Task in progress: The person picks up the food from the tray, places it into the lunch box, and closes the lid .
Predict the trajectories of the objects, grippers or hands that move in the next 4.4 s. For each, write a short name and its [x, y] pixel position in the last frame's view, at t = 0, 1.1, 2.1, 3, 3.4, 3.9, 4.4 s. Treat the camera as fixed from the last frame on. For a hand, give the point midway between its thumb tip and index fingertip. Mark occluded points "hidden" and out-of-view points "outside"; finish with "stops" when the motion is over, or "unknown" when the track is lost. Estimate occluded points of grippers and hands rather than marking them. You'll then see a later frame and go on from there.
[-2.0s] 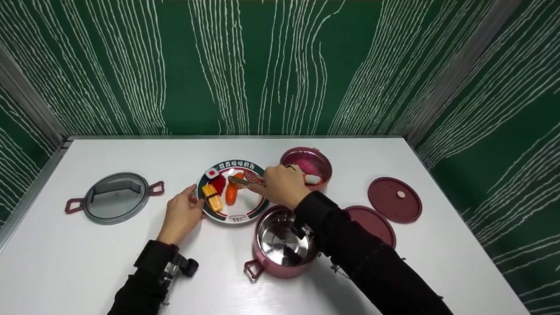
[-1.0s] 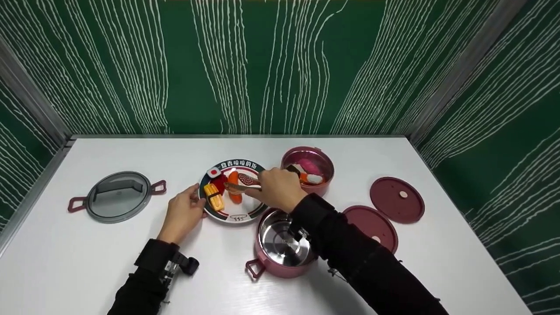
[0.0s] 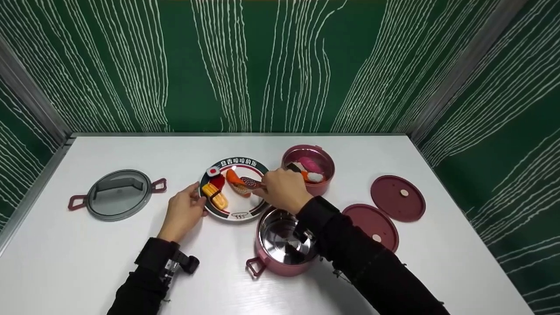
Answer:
metal tongs: [253, 186] [303, 193] [312, 236] [307, 235] [303, 228] [276, 205] [255, 196]
orange sausage: [236, 182] [277, 181] [282, 227] [279, 234] stops
left hand: [212, 188] [212, 188] [212, 188] [212, 189] [212, 188] [211, 192] [227, 220]
right hand: [274, 192] [317, 195] [332, 241] [323, 238] [320, 232] [295, 213] [272, 202]

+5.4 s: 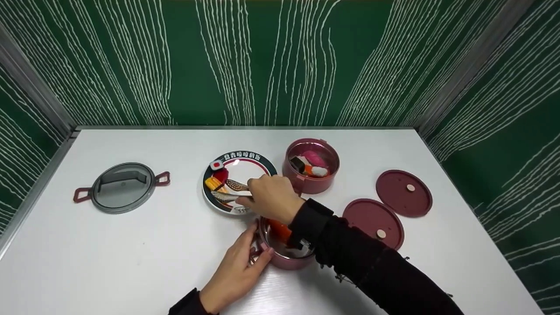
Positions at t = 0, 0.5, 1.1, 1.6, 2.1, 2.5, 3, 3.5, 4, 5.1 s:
metal tongs: [238, 192] [238, 194] [251, 188] [273, 188] [301, 204] [316, 217] [316, 222] [315, 225] [314, 224] [279, 187]
yellow egg sushi: [216, 186] [218, 187] [228, 182] [249, 177] [273, 190] [290, 203] [290, 210] [291, 215] stops
right hand: [258, 196] [257, 197] [270, 193] [293, 196] [320, 212] [336, 223] [339, 228] [339, 234] [340, 233] [301, 195]

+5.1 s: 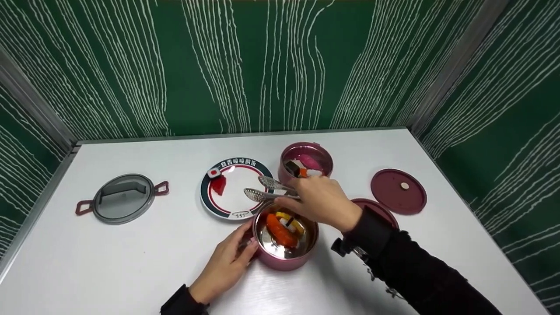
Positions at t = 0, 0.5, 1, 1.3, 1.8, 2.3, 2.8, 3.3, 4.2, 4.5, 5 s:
metal tongs: [274, 191] [244, 178] [233, 177] [230, 179] [228, 181] [232, 182] [240, 184] [248, 182] [288, 194] [297, 205] [298, 232]
red tuna sushi: [218, 185] [218, 185] [218, 185] [218, 185] [219, 181] [221, 181] [227, 182] [232, 180] [264, 185] [274, 197] [271, 225]
left hand: [268, 227] [269, 227] [263, 226] [244, 220] [217, 204] [216, 196] stops
right hand: [295, 198] [265, 185] [252, 185] [251, 187] [249, 187] [253, 187] [261, 189] [267, 189] [303, 202] [316, 213] [317, 239]

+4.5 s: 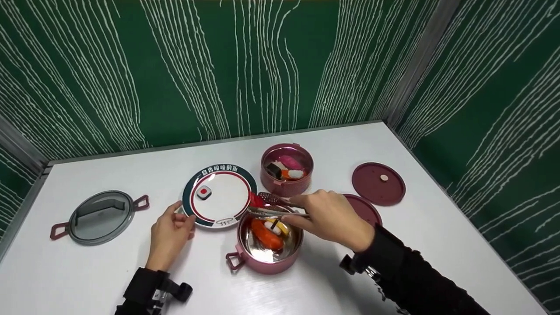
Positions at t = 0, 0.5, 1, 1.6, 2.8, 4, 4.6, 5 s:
metal tongs: [279, 207] [282, 234] [281, 242] [272, 228] [227, 186] [226, 188] [240, 189] [250, 192]
red tuna sushi: [256, 201] [256, 229] [256, 239] [251, 243] stops
maki roll with red center: [204, 192] [204, 192] [204, 192] [204, 192] [204, 192] [207, 189] [220, 188] [229, 189]
left hand: [198, 208] [199, 208] [199, 208] [199, 207] [200, 207] [200, 207] [221, 206] [247, 218]
right hand: [298, 213] [301, 239] [298, 244] [289, 230] [246, 192] [244, 194] [256, 193] [269, 197]

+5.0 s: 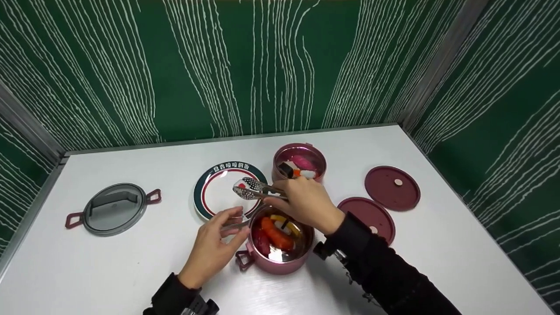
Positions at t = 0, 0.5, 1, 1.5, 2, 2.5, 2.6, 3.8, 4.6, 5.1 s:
metal tongs: [262, 191] [282, 199] [304, 218] [305, 239] [302, 249] [304, 233] [311, 218] [338, 154] [334, 161] [340, 167]
maki roll with red center: [242, 187] [259, 193] [281, 213] [280, 235] [284, 254] [278, 253] stops
right hand: [281, 197] [300, 207] [321, 224] [321, 243] [318, 251] [322, 234] [327, 222] [359, 160] [352, 169] [365, 174]

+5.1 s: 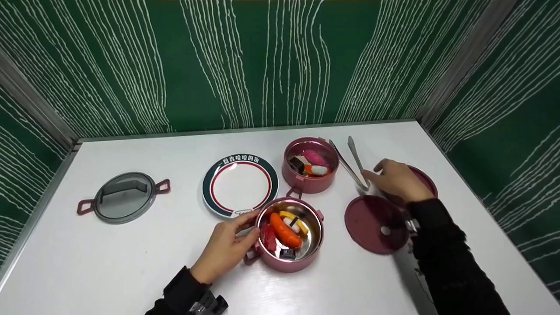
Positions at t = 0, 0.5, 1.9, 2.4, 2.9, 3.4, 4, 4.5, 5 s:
round maroon lid with white valve: [376, 224] [376, 224] [375, 224] [374, 220] [359, 228] [315, 236] [291, 236] [287, 234] [287, 241]
pink steel-lined lunch box bowl: [290, 234] [287, 240] [289, 248] [288, 265] stops
left hand: [273, 219] [268, 222] [267, 225] [269, 222] [280, 226] [290, 234] [279, 233] [273, 233] [274, 241]
right hand: [380, 172] [407, 205] [402, 211] [401, 205] [382, 202] [343, 203] [322, 204] [316, 226] [316, 235]

